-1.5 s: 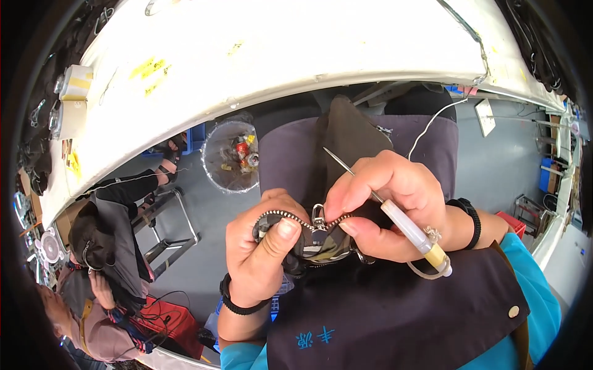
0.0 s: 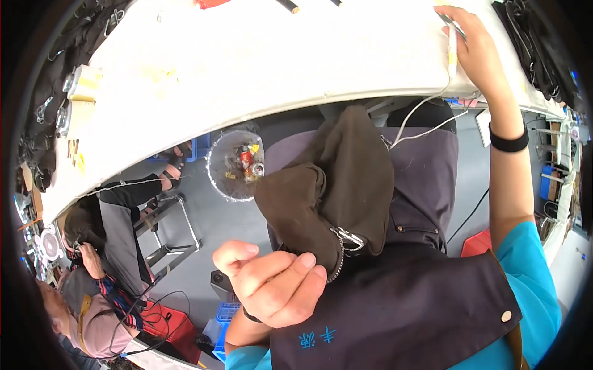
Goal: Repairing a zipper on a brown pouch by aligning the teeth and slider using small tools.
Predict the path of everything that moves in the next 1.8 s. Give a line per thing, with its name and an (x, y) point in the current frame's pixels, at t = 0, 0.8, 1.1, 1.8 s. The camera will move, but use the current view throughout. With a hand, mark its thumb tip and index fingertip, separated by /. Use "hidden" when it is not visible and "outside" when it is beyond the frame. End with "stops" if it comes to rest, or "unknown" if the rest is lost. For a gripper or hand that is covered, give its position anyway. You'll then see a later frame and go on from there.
brown zippered pouch: (329, 191) (362, 174) (370, 193) (336, 208)
white corded needle-tip tool: (452, 52) (434, 36) stops
left hand: (311, 268)/(323, 276) (331, 290)/(315, 242) (334, 223)/(340, 173) (278, 266)/(281, 238)
right hand: (446, 27)/(439, 10) (388, 218)/(403, 201) (387, 265)/(376, 264) (390, 261)/(399, 199)

